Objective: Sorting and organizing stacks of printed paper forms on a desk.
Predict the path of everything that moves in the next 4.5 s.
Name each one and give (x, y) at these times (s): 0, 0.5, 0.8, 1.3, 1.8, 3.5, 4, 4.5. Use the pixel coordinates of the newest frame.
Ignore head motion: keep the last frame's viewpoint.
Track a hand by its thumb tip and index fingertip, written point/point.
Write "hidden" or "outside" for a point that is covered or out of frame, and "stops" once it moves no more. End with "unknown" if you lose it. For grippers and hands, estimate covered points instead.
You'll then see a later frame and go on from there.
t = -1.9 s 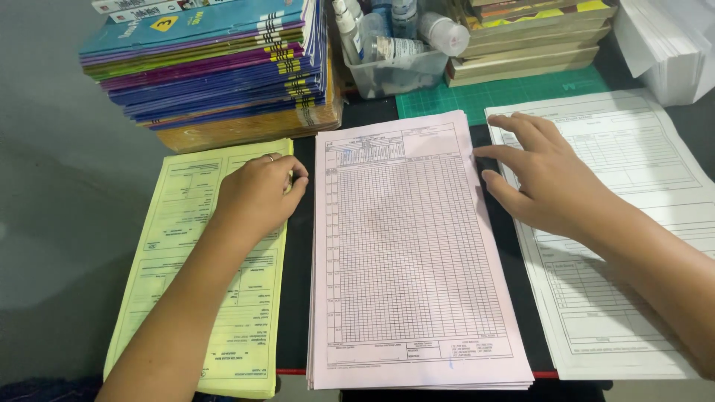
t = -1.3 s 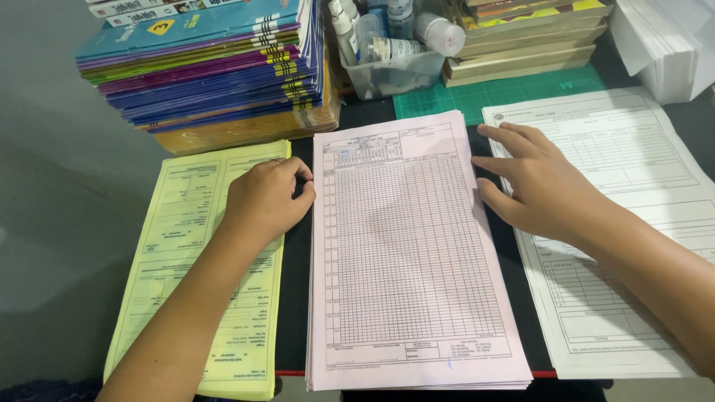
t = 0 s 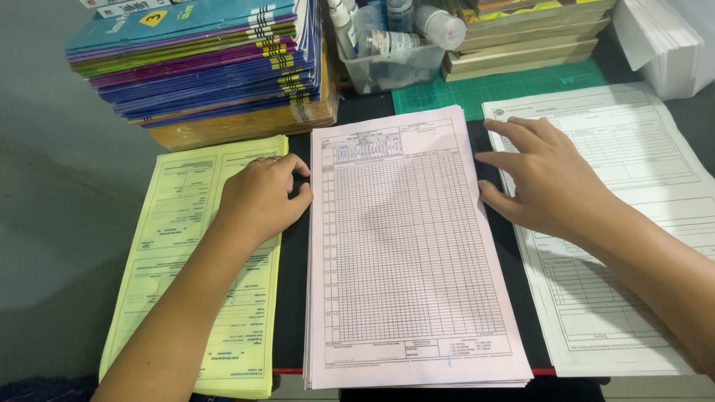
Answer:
left hand: (305, 188)/(305, 178) (305, 193)/(303, 184) (305, 199)/(302, 196) (299, 221)/(303, 205) (297, 218)/(303, 205) (247, 186)/(242, 169) (297, 206)/(288, 192) (541, 283)/(522, 254)
right hand: (482, 186)/(478, 159) (483, 187)/(482, 177) (481, 194)/(489, 190) (496, 215)/(494, 180) (494, 229)/(489, 189) unknown

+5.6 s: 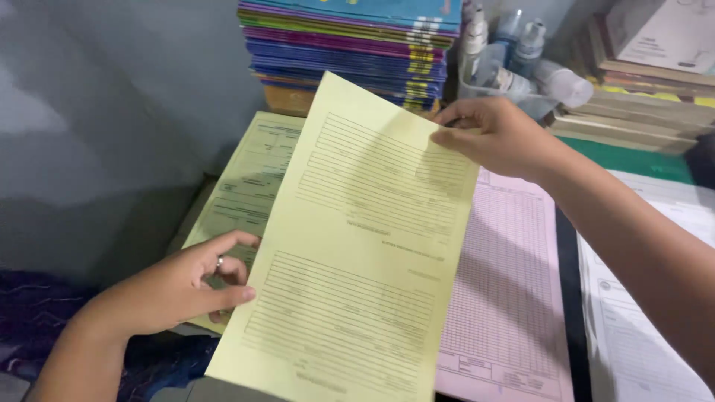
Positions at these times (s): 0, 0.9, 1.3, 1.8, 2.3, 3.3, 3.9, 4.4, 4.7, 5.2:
yellow form with two tables: (352, 240) (270, 222) (270, 223) (271, 225) (271, 222) (584, 168) stops
left hand: (253, 292)/(270, 250) (182, 266)/(171, 226) (182, 265)/(184, 239) (179, 267)/(192, 246) (156, 264)/(170, 240) (634, 369)/(586, 364) outside outside outside outside
right hand: (434, 133)/(431, 137) (359, 133)/(351, 121) (384, 151)/(367, 140) (383, 152)/(360, 141) (381, 155)/(368, 146) outside outside outside outside outside

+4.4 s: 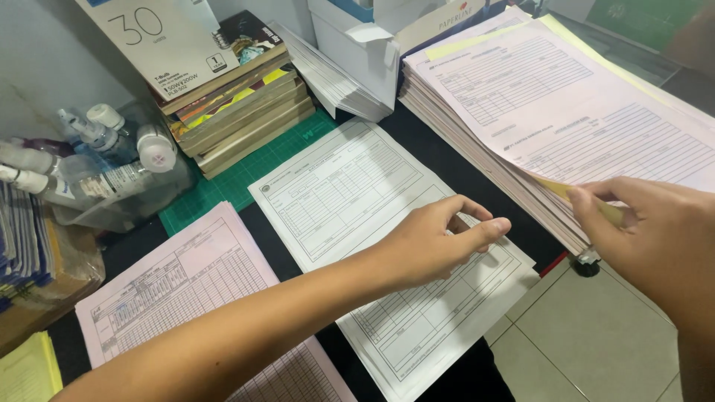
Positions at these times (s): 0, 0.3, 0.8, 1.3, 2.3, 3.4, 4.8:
pink form with two tables: (575, 117) (578, 119) (612, 120) (598, 136) (150, 377) (202, 380) (203, 374)
left hand: (506, 223)/(495, 232) (516, 209)/(502, 203) (557, 119)/(527, 149) (517, 145)/(522, 153) outside/(17, 366) outside outside/(125, 386)
right hand: (579, 189)/(586, 201) (596, 195)/(595, 193) (567, 224)/(614, 229) (706, 158)/(686, 111) (244, 295)/(235, 293) (258, 300)/(253, 278) (252, 298)/(243, 286)

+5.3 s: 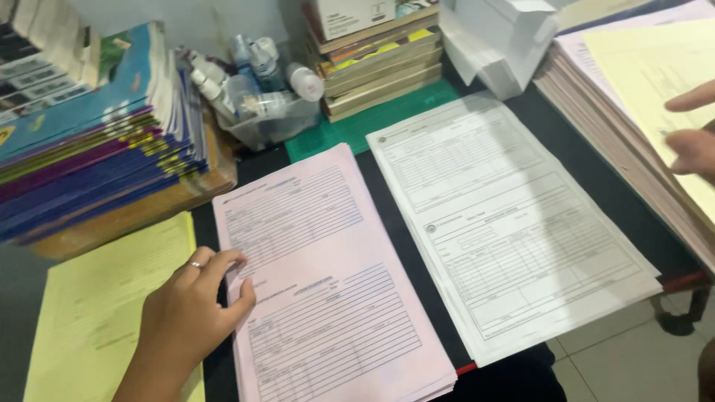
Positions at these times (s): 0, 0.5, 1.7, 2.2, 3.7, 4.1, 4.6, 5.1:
yellow form with flower logo: (665, 89) (704, 136) (479, 159) (260, 285) (114, 388) (107, 396) (138, 372) (101, 398)
left hand: (246, 289)/(240, 260) (238, 285)/(259, 266) (400, 228)/(420, 222) (191, 388)/(179, 329) outside outside (37, 363)/(15, 349) outside
right hand: (641, 153)/(654, 139) (713, 252)/(707, 253) (540, 199)/(557, 86) (307, 157)/(292, 144) (175, 254)/(159, 238) (192, 231)/(175, 237) (200, 213)/(213, 217) (215, 318)/(176, 324)

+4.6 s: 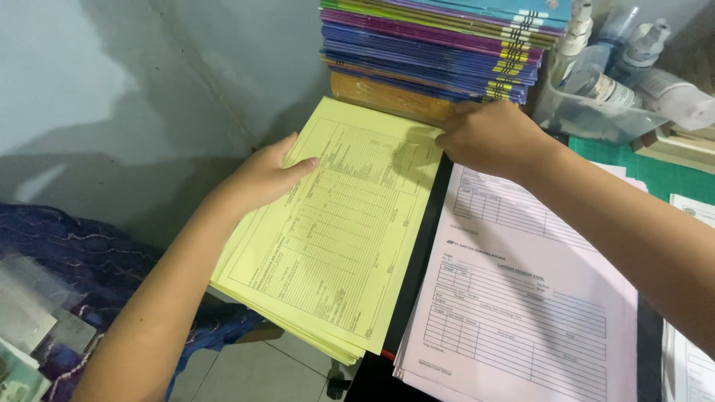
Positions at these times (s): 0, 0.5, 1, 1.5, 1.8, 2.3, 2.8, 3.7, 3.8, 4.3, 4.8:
yellow form with flower logo: (338, 218) (336, 220) (335, 218) (332, 220) (334, 220) (331, 220) (329, 222) (339, 220) (339, 220) (355, 214) (374, 222)
left hand: (318, 163)/(292, 138) (197, 213)/(237, 190) (201, 228)/(235, 210) (197, 229)/(219, 213) (184, 235)/(209, 220) (175, 234)/(195, 216) (175, 233)/(202, 215) (208, 205)/(245, 180) (259, 205)/(262, 167) (494, 227)/(487, 157) (408, 206)/(400, 148)
right hand: (456, 137)/(462, 149) (432, 232)/(403, 211) (397, 284)/(365, 273) (426, 212)/(402, 194) (460, 183)/(447, 182) (448, 210)/(450, 211) (374, 347)/(401, 362) (392, 343)/(410, 328) (422, 353)/(417, 320) (680, 249)/(676, 186) (596, 264)/(581, 224)

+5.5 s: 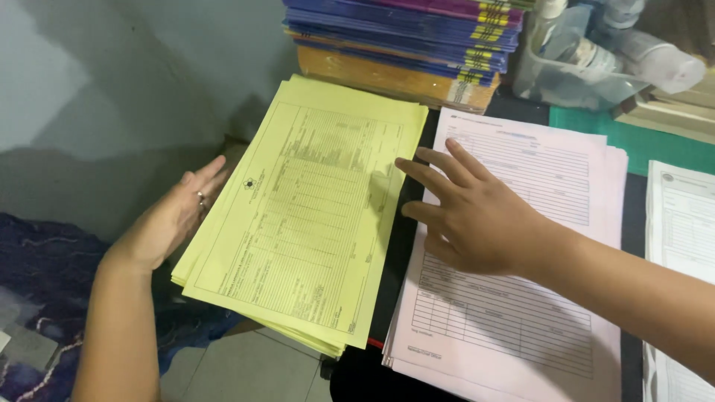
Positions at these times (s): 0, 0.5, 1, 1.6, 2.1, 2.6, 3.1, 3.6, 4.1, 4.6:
left hand: (192, 172)/(224, 158) (220, 171)/(261, 155) (241, 191)/(247, 155) (240, 169)/(217, 126) (419, 165)/(431, 135) (422, 173)/(439, 142) (414, 176)/(432, 148) (402, 249)/(419, 215) (532, 244)/(538, 227) (536, 288)/(556, 277)
right hand: (424, 237)/(403, 215) (370, 327)/(368, 282) (413, 154)/(421, 158) (556, 143)/(520, 122) (681, 178)/(640, 128) (656, 176)/(629, 127) (629, 189)/(620, 135) (662, 245)/(621, 195) outside outside

